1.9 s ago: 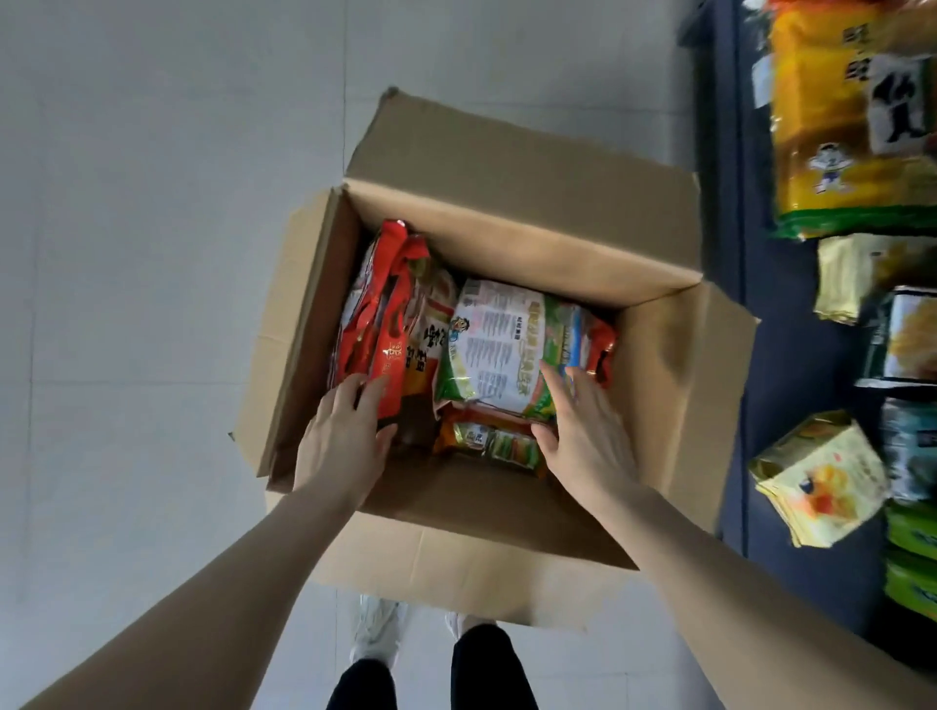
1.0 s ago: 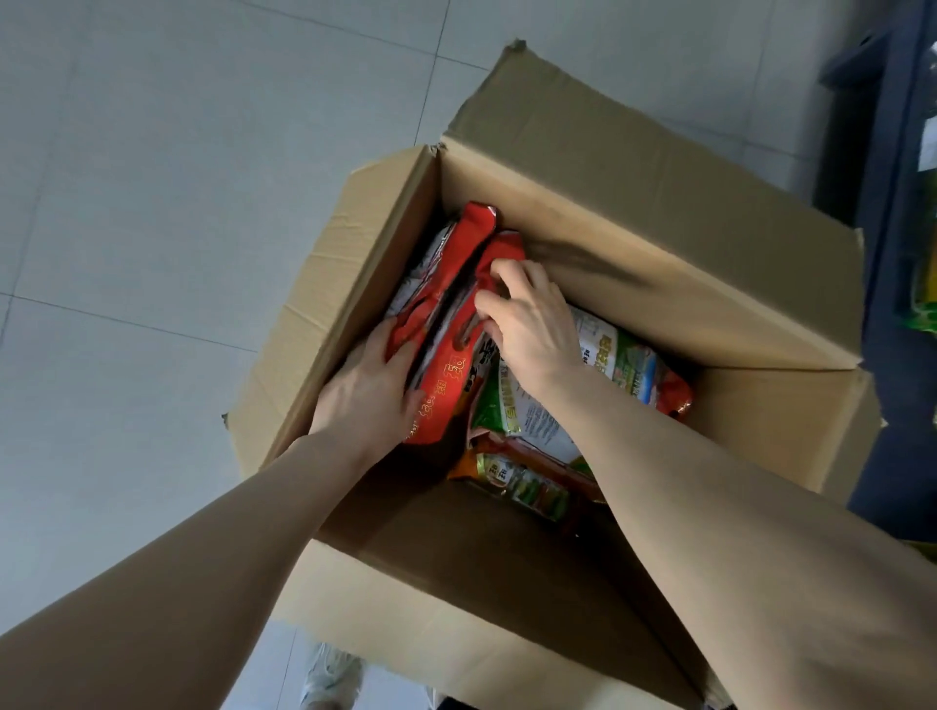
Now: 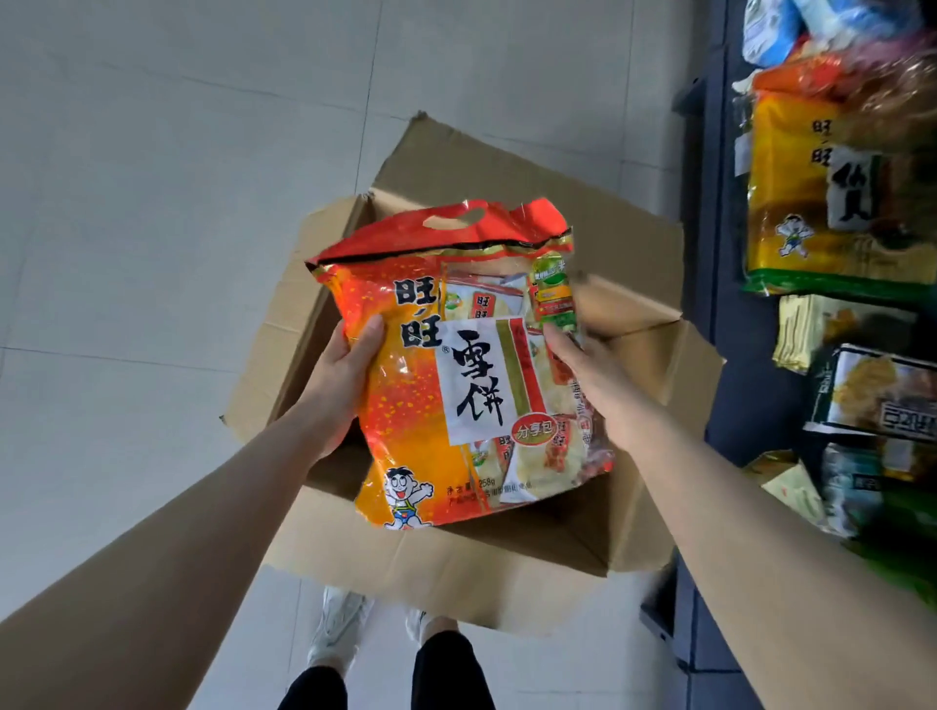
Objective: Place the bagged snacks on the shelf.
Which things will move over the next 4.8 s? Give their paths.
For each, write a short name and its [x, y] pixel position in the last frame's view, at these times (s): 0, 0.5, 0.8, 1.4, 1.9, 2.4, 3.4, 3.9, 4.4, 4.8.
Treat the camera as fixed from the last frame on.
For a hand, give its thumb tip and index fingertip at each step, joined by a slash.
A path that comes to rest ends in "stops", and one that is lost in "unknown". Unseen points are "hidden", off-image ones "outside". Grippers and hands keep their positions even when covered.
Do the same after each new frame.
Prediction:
red-orange snow rice cracker bag: [461, 366] [521, 375] [532, 367] [538, 369] [563, 400] hidden hidden hidden hidden hidden
red-orange snow rice cracker bag: [377, 295] [377, 295] [392, 301] [434, 319] [415, 334] stops
left hand: [385, 319]/[385, 312] [395, 369]/[362, 334] [390, 376]/[349, 320] [432, 397]/[417, 336] [523, 438]/[490, 394] unknown
right hand: [539, 326]/[541, 339] [564, 360]/[573, 365] [572, 359]/[589, 363] [564, 360]/[586, 355] [686, 383]/[663, 395] unknown

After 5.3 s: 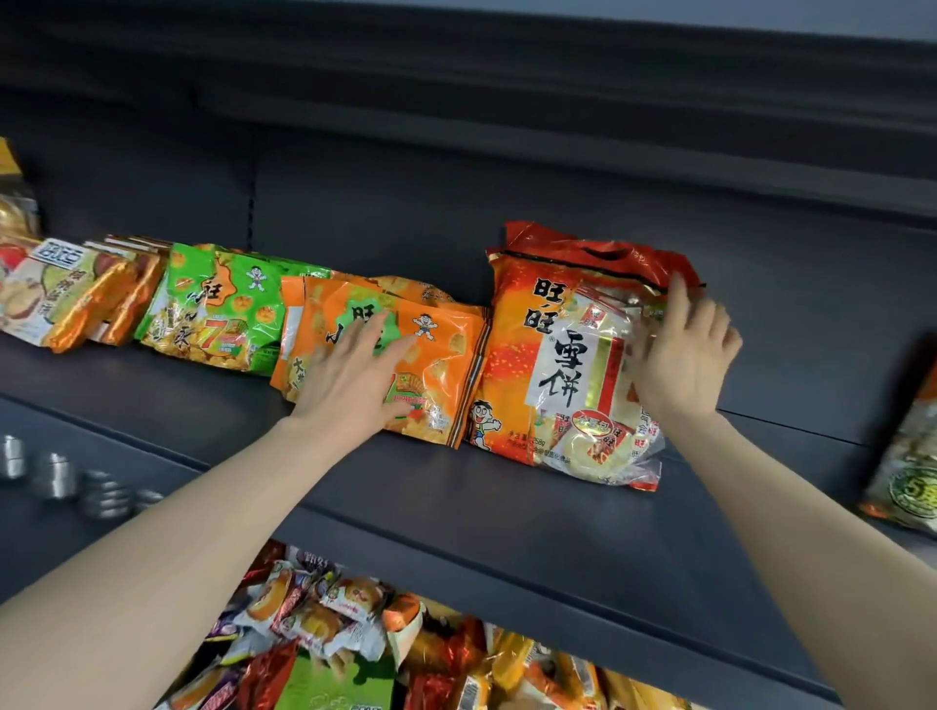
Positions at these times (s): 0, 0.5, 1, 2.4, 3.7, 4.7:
red-orange snow rice cracker bag: [578, 366] [518, 382] stops
left hand: [415, 404]/[411, 328] [81, 412]/[73, 339] outside outside outside outside
right hand: [642, 319]/[683, 281] [260, 341]/[277, 303] outside outside outside outside

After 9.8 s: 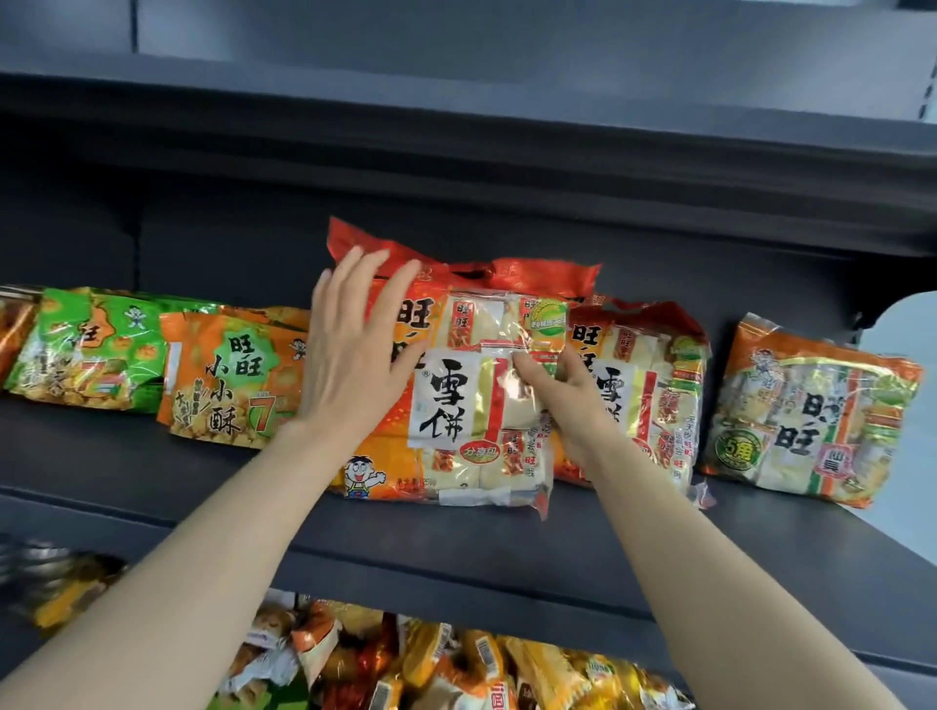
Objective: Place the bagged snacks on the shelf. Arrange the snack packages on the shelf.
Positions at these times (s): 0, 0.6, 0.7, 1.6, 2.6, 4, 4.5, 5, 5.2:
red-orange snow rice cracker bag: [447, 392] [645, 411] [643, 411] [652, 405] [540, 428] stops
left hand: [422, 331]/[405, 258] [562, 466]/[544, 380] [566, 466]/[546, 379] [575, 448]/[570, 378] [47, 458]/[45, 394] unknown
right hand: [507, 361]/[529, 347] [711, 370]/[732, 370] [678, 367]/[718, 370] [684, 359]/[738, 334] [193, 442]/[205, 388] outside outside outside outside

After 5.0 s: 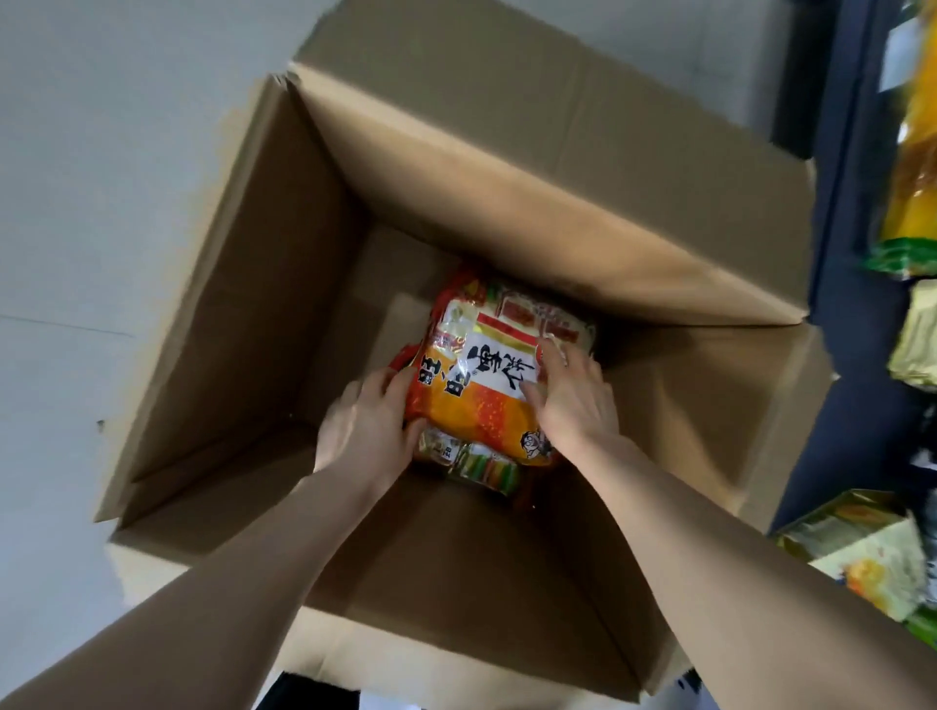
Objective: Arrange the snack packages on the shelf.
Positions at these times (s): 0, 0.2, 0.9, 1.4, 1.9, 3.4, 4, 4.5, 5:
red-orange snow rice cracker bag: [490, 369] [497, 366] [466, 370] [414, 328] [417, 344] hidden hidden hidden hidden
small orange-edged senbei cracker bag: [471, 463] [471, 463] [471, 463] [493, 416] [501, 441] hidden hidden hidden hidden
left hand: [428, 418]/[409, 360] [442, 371]/[420, 319] [456, 377]/[406, 300] [393, 338]/[347, 241] [393, 357]/[333, 261] unknown
right hand: [523, 378]/[544, 335] [501, 377]/[525, 336] [495, 385]/[509, 347] [515, 389]/[533, 336] [510, 429]/[542, 404] unknown

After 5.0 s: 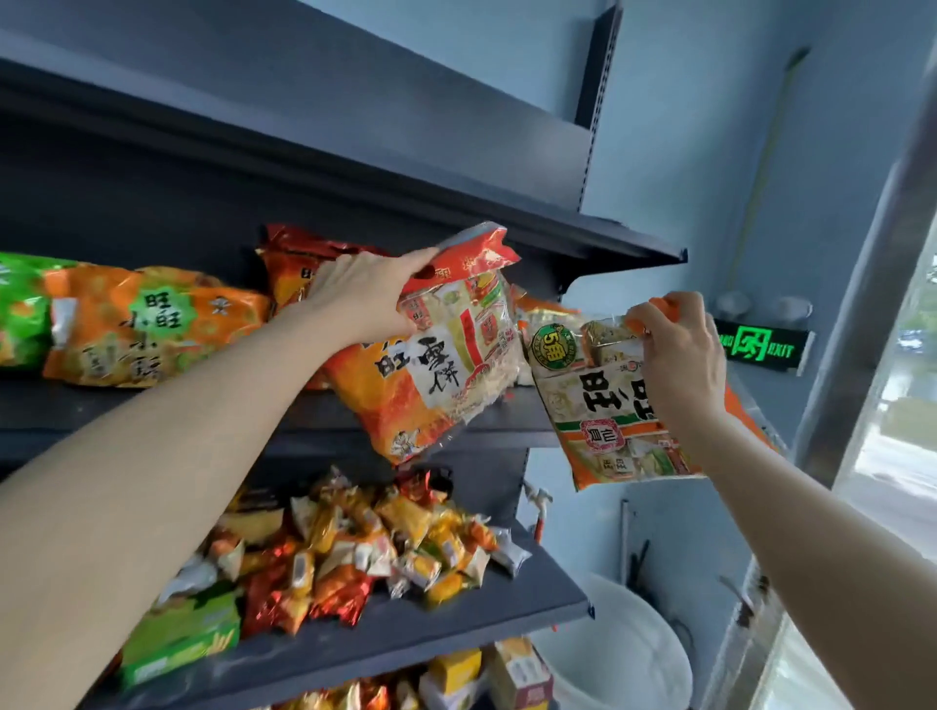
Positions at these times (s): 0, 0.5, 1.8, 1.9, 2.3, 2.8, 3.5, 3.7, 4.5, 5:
red-orange snow rice cracker bag: [427, 351] [407, 318] [388, 348] [388, 348] [388, 348] [388, 348] [367, 339] [339, 332] [318, 332] [318, 332]
small orange-edged senbei cracker bag: [630, 398] [579, 349] [567, 338] [567, 332] [547, 352] stops
left hand: [436, 323]/[438, 236] [425, 285]/[460, 250] [545, 361]/[532, 325] [540, 362]/[530, 320] [523, 378]/[526, 340] [524, 347]/[528, 318] [370, 363]/[303, 311] [338, 372]/[272, 302] [435, 343]/[437, 305] [535, 391]/[539, 337]
right hand: [660, 341]/[639, 319] [592, 319]/[571, 300] [592, 327]/[603, 314] [604, 323]/[608, 308] [551, 355]/[574, 327] [545, 325]/[555, 305] [412, 329]/[438, 297] [371, 334]/[392, 296] [484, 333]/[492, 308] [576, 335]/[590, 324]

